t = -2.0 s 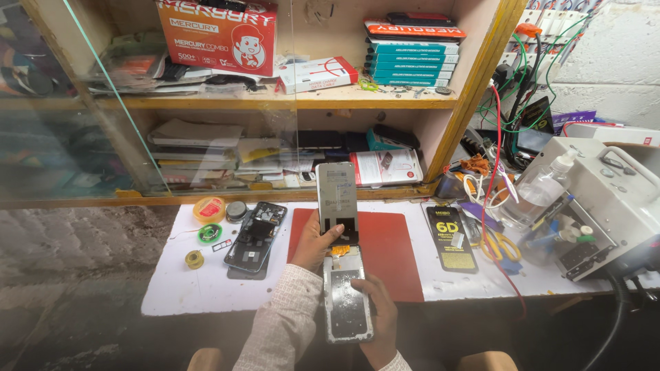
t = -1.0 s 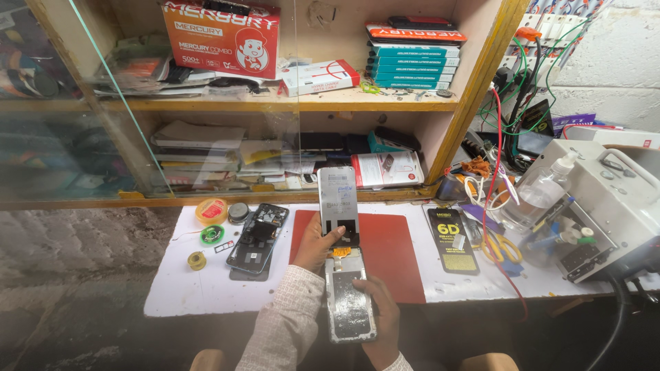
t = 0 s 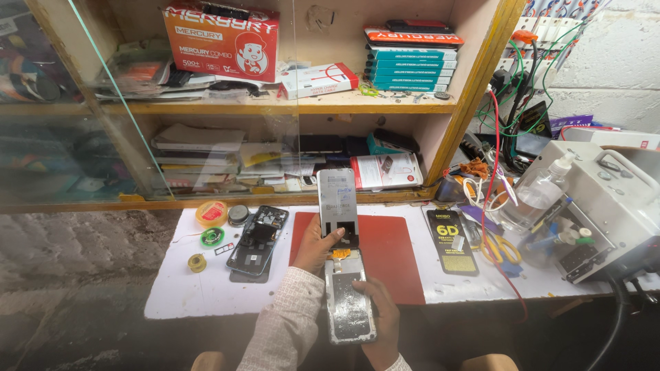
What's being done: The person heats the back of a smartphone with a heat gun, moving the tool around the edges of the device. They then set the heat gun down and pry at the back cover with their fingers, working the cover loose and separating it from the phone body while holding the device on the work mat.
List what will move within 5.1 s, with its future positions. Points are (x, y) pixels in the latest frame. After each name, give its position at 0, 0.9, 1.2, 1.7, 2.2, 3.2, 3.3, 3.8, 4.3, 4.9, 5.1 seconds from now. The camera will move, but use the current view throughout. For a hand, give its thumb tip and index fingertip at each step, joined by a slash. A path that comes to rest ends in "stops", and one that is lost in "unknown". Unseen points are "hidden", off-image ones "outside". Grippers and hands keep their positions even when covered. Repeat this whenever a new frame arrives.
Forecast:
silver-backed phone display panel with ribbon cable: (338, 207) (340, 207) (339, 207) (339, 208) (338, 206) (328, 200) (327, 199) (328, 198) (321, 195) (325, 197) (326, 198)
silver phone frame with black center: (350, 297) (349, 296) (348, 296) (350, 296) (348, 291) (350, 284) (350, 284) (351, 284) (353, 280) stops
left hand: (342, 231)/(340, 214) (343, 232)/(341, 215) (343, 232)/(341, 216) (343, 231)/(341, 214) (342, 227)/(340, 215) (335, 222)/(332, 208) (334, 221)/(330, 208) (333, 221)/(330, 209) (329, 217)/(324, 209) (332, 219)/(328, 206) (333, 219)/(329, 206)
right hand: (346, 310)/(354, 285) (346, 308)/(353, 285) (346, 311)/(355, 285) (347, 310)/(355, 286) (346, 301)/(352, 279) (355, 267)/(348, 257) stops

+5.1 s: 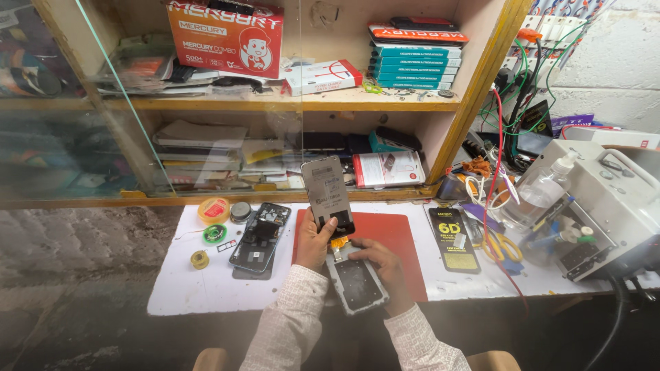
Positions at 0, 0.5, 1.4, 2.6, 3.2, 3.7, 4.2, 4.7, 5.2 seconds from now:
silver-backed phone display panel with ribbon cable: (327, 197) (330, 199) (328, 203) (322, 201) (323, 199) (324, 199) (319, 198) (300, 192) (294, 193)
silver phone frame with black center: (357, 278) (372, 273) (380, 272) (367, 286) (361, 288) (357, 290) (356, 283) (361, 293) (390, 286)
left hand: (334, 218)/(330, 205) (330, 217)/(337, 212) (330, 218)/(336, 220) (322, 217)/(330, 215) (321, 215)/(330, 210) (321, 214)/(330, 209) (317, 214)/(323, 207) (301, 208)/(309, 201) (296, 208)/(302, 200)
right hand: (357, 267)/(351, 256) (367, 260)/(361, 252) (370, 260)/(365, 259) (359, 268)/(358, 266) (352, 274)/(354, 267) (354, 272)/(353, 269) (355, 259)/(353, 256) (357, 276)/(358, 274) (372, 292)/(376, 272)

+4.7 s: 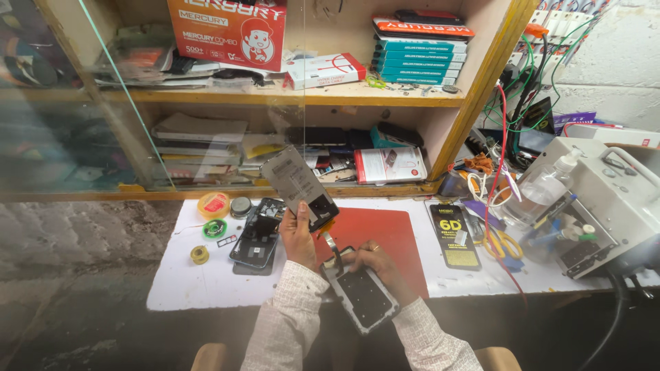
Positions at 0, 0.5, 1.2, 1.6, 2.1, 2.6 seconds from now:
silver-backed phone display panel with ribbon cable: (300, 189) (293, 190) (322, 198) stops
silver phone frame with black center: (360, 291) (390, 283) (418, 252) stops
left hand: (301, 205)/(308, 198) (295, 205)/(301, 197) (315, 208)/(321, 204) stops
right hand: (356, 274)/(357, 271) (371, 290)/(375, 269) (419, 244)/(408, 246) stops

